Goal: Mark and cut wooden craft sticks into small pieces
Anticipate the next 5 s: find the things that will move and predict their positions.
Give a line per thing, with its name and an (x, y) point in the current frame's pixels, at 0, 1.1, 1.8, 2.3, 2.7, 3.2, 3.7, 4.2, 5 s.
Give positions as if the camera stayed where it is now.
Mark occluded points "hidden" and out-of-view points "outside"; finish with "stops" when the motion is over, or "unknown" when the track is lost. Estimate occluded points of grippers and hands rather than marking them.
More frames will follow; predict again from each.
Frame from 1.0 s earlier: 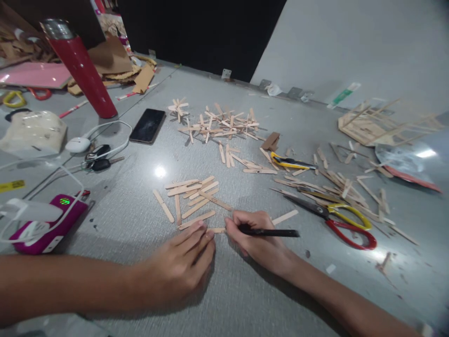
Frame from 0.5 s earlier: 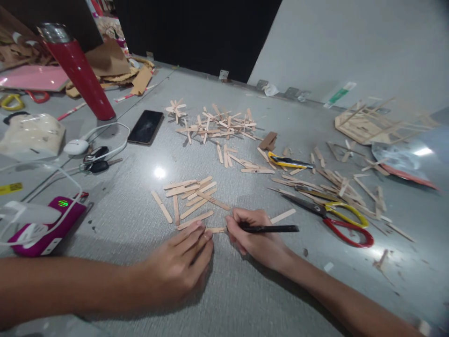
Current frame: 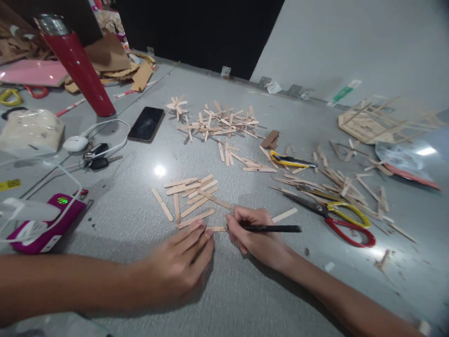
black pen: (266, 228) (261, 225) (262, 227) (259, 225) stops

